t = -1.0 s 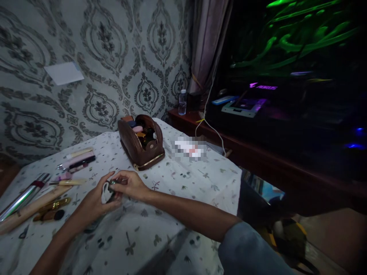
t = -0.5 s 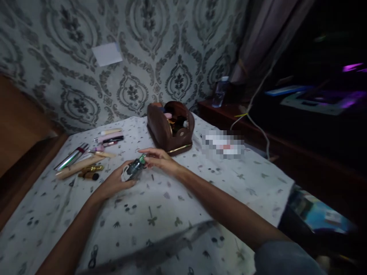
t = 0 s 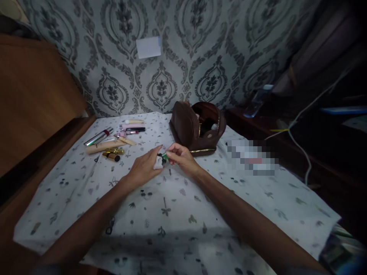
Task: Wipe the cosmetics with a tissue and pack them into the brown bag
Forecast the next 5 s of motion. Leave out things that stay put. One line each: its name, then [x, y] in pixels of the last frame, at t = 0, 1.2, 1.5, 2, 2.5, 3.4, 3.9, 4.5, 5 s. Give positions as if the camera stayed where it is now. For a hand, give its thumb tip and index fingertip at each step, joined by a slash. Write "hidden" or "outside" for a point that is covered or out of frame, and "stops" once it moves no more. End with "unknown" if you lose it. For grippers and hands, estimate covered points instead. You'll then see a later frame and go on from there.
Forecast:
small dark bottle with green cap: [163, 158] [162, 157] [157, 154] [165, 150] [191, 148] [264, 92] [208, 99] [196, 104] [196, 103]
crumpled white tissue: [158, 162] [156, 159] [146, 159] [152, 158] [171, 152] [177, 160] stops
left hand: [161, 167]/[162, 148] [159, 164]/[160, 145] [149, 162]/[151, 150] [162, 165]/[160, 147] [186, 157]/[177, 151] [185, 154]/[180, 157] stops
right hand: [166, 153]/[169, 153] [166, 148]/[174, 155] [167, 147]/[170, 151] [166, 159]/[165, 146] [201, 151]/[202, 139] [257, 93]/[265, 85] [203, 101]/[206, 94] [191, 104]/[196, 102] [191, 103]/[194, 99]

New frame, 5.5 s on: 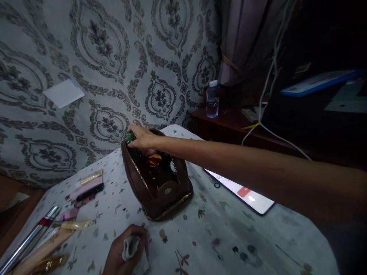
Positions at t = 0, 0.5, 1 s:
right hand: [129, 146]/[128, 136] [134, 150]/[131, 146] [132, 146]/[133, 145]

